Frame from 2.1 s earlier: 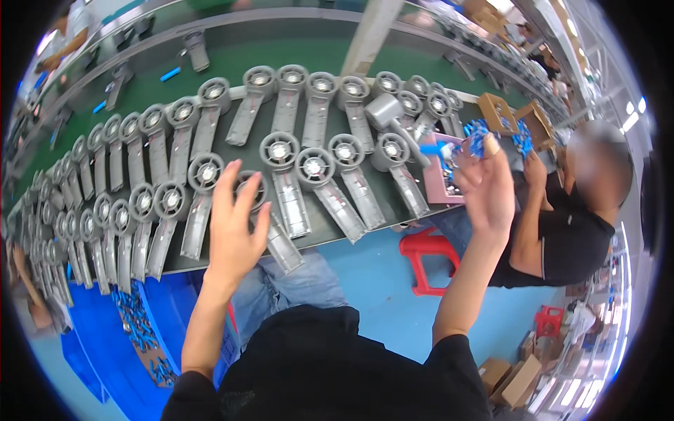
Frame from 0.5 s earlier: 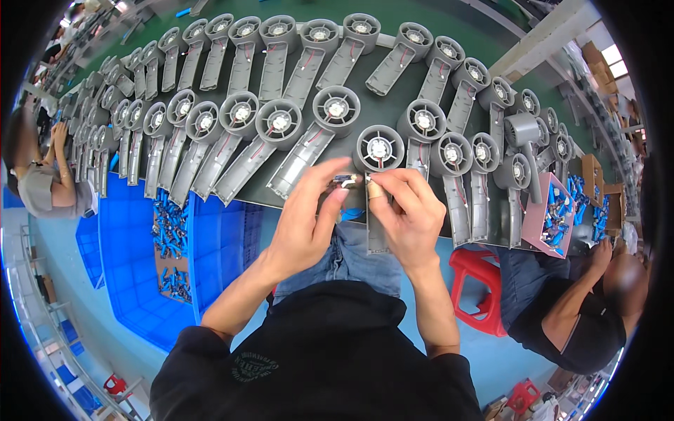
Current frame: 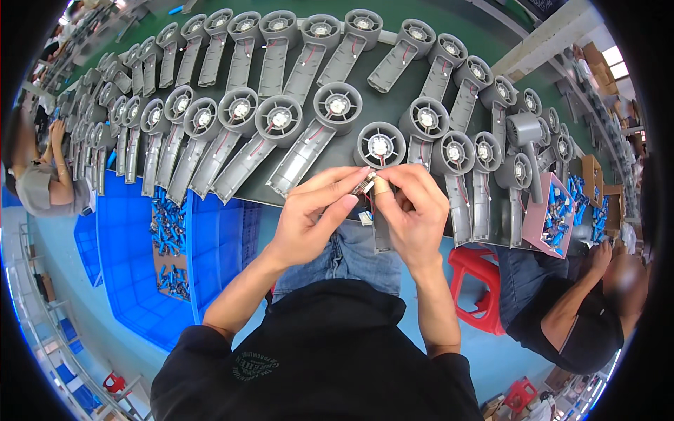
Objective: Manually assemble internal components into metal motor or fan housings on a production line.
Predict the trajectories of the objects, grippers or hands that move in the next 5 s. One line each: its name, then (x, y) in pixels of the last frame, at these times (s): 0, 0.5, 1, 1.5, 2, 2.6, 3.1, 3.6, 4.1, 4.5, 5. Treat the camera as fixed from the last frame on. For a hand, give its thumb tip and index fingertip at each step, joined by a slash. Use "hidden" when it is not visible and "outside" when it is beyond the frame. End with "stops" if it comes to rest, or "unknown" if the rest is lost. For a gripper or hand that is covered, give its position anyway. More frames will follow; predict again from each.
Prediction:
gray fan housing: (380, 168) (380, 170) (378, 168) (381, 171) (386, 182) outside outside stops
gray fan housing: (424, 137) (424, 137) (424, 137) (424, 137) (424, 137) (424, 137) (424, 137) (426, 165) (405, 159) stops
blue battery with circuit board: (364, 210) (363, 209) (363, 207) (362, 208) (348, 202) (342, 2) outside stops
blue battery with circuit board: hidden hidden hidden hidden hidden hidden hidden (565, 212) (603, 201) (610, 211) (516, 185)
left hand: (353, 200)/(366, 170) (351, 201)/(366, 172) (344, 193)/(362, 169) (341, 195)/(362, 174) (347, 168)/(371, 157) outside (417, 52)/(415, 38) (425, 163)/(444, 116) (395, 149)/(404, 112) (444, 154)/(453, 126) (460, 196)/(467, 151)
right hand: (376, 183)/(379, 176) (377, 185)/(378, 178) (375, 182)/(379, 175) (373, 191)/(378, 176) (398, 243)/(397, 246) (373, 4)/(384, 9) (569, 172)/(568, 181) (572, 214)/(569, 217) (601, 216)/(601, 209) (605, 226)/(605, 211) (514, 197)/(505, 181)

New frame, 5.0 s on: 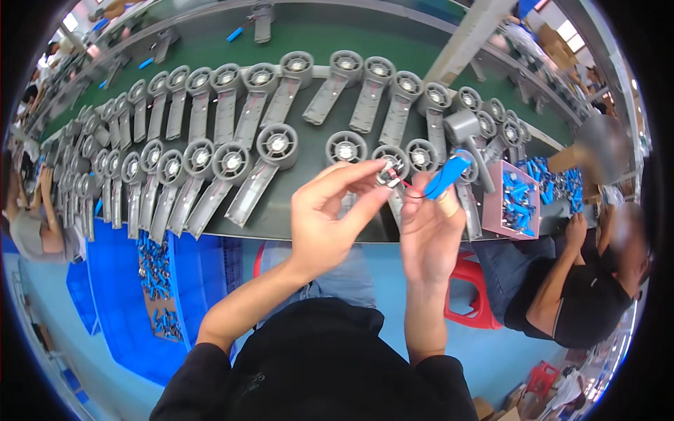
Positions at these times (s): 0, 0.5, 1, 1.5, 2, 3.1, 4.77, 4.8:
gray fan housing: (347, 163) (347, 163) (347, 163) (347, 163) (347, 163) (340, 186) (308, 28) (309, 27)
blue battery with circuit board: (442, 179) (284, 227) (297, 222) (308, 218) (315, 214) (325, 225) (293, 25) (275, 46)
left hand: (387, 201)/(386, 161) (284, 195)/(290, 184) (330, 193)/(332, 183) (317, 186)/(328, 173) (323, 190)/(327, 169) (317, 201)/(329, 175) (291, 16)/(298, 17) (293, 17)/(299, 18)
right hand: (444, 190)/(433, 178) (363, 210)/(364, 196) (346, 195)/(347, 183) (343, 188)/(344, 179) (342, 188)/(343, 181) (341, 188)/(343, 182) (307, 42)/(318, 50) (306, 42)/(319, 50)

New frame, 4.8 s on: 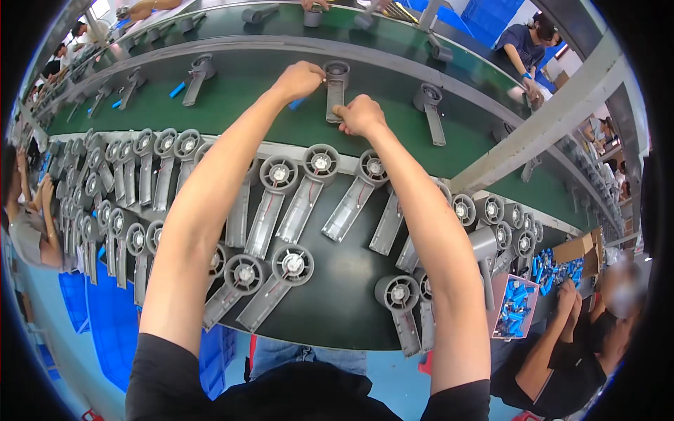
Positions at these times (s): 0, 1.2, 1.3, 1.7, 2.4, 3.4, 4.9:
gray fan housing: (336, 88) (196, 87) stops
gray fan housing: (432, 111) (346, 311) (343, 308) (347, 296) (347, 296) (347, 296) (341, 307)
blue battery with circuit board: (297, 102) (176, 96) stops
blue battery with circuit board: hidden (538, 304) (548, 315) (367, 334) (327, 291) (324, 312) (321, 314)
left hand: (319, 76)/(326, 76) (343, 302)/(357, 252) (343, 303)/(354, 261) (366, 343)/(376, 309) (321, 306)/(329, 286) (321, 307)/(330, 293) (319, 306)/(330, 292)
right hand: (331, 109)/(344, 119) (544, 308)/(545, 300) (548, 312)/(552, 302) (405, 337)/(407, 321) (345, 305)/(347, 296) (341, 303)/(343, 297) (340, 300)/(343, 299)

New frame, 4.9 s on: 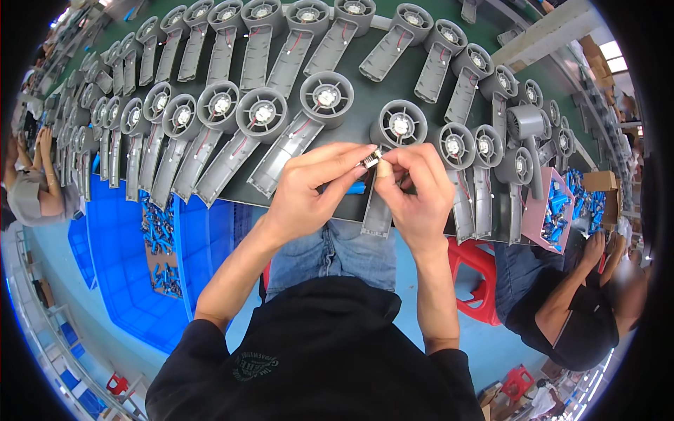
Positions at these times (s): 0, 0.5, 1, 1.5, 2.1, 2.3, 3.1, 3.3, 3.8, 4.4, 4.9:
gray fan housing: (391, 158) (391, 159) (399, 169) outside outside stops
gray fan housing with black hub: hidden hidden outside outside outside outside (408, 177) (399, 184) (399, 184) (399, 184) (395, 167)
blue battery with circuit board: (358, 184) (355, 183) (385, 166) outside outside stops
blue battery with circuit board: hidden hidden hidden hidden hidden hidden (563, 179) (579, 184) (412, 170) (363, 154) (365, 187)
left hand: (357, 170)/(372, 149) (356, 167)/(373, 149) (373, 161)/(395, 150) outside outside outside (398, 159)/(406, 107) (395, 148)/(399, 100) (423, 203)/(440, 160) (367, 166)/(379, 143) (361, 173)/(374, 144)
right hand: (382, 162)/(388, 158) (383, 163)/(390, 156) (394, 225)/(395, 229) outside (539, 104)/(537, 123) (585, 201)/(578, 210) (573, 176)/(571, 173) (594, 194)/(592, 182) (454, 159)/(433, 141) (392, 172)/(396, 161) (389, 168)/(392, 160)

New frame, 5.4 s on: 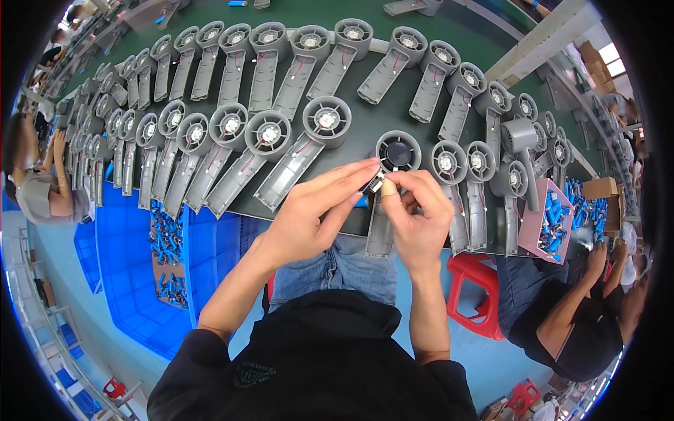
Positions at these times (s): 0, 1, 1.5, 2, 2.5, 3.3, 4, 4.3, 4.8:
gray fan housing with black hub: (391, 183) (391, 182) (390, 182) (392, 180) (452, 115) outside stops
gray fan housing: (413, 6) (413, 6) (413, 6) (413, 6) (413, 6) outside (386, 189) (387, 183) (415, 168)
blue battery with circuit board: (362, 198) (362, 201) (358, 206) (359, 203) (424, 80) outside stops
blue battery with circuit board: hidden hidden hidden hidden hidden hidden (551, 230) (584, 227) (475, 195)
left hand: (355, 196)/(374, 167) (353, 198)/(372, 170) (350, 198)/(369, 172) (351, 192)/(374, 173) (405, 65)/(421, 65) outside (394, 179)/(391, 129) (396, 174)/(396, 128) (456, 214)/(485, 173)
right hand: (386, 186)/(389, 178) (382, 186)/(386, 180) (381, 188)/(385, 182) (382, 189)/(387, 183) (443, 169)/(448, 187) (471, 45)/(483, 62) (554, 228)/(559, 228) (593, 231)/(596, 223) (492, 216)/(527, 178)

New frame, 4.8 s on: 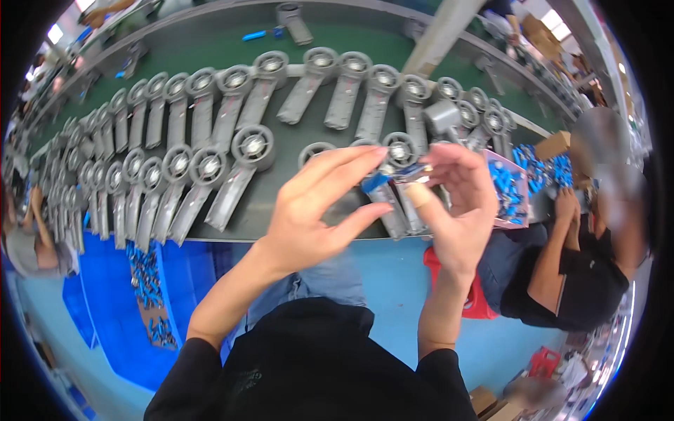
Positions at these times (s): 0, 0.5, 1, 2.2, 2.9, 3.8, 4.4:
gray fan housing: (317, 168) (311, 194) (313, 190) (315, 182) (321, 194) stops
blue battery with circuit board: (383, 178) (259, 210) (297, 222) (290, 221) (291, 225) (303, 230) (303, 233)
left hand: (371, 200)/(380, 154) (268, 202)/(279, 178) (309, 222)/(299, 216) (300, 214)/(294, 211) (286, 205)/(298, 187) (292, 218)/(304, 192) (290, 215)/(303, 190)
right hand: (407, 192)/(433, 148) (318, 222)/(322, 206) (329, 206)/(324, 193) (312, 203)/(302, 192) (317, 201)/(320, 194) stops

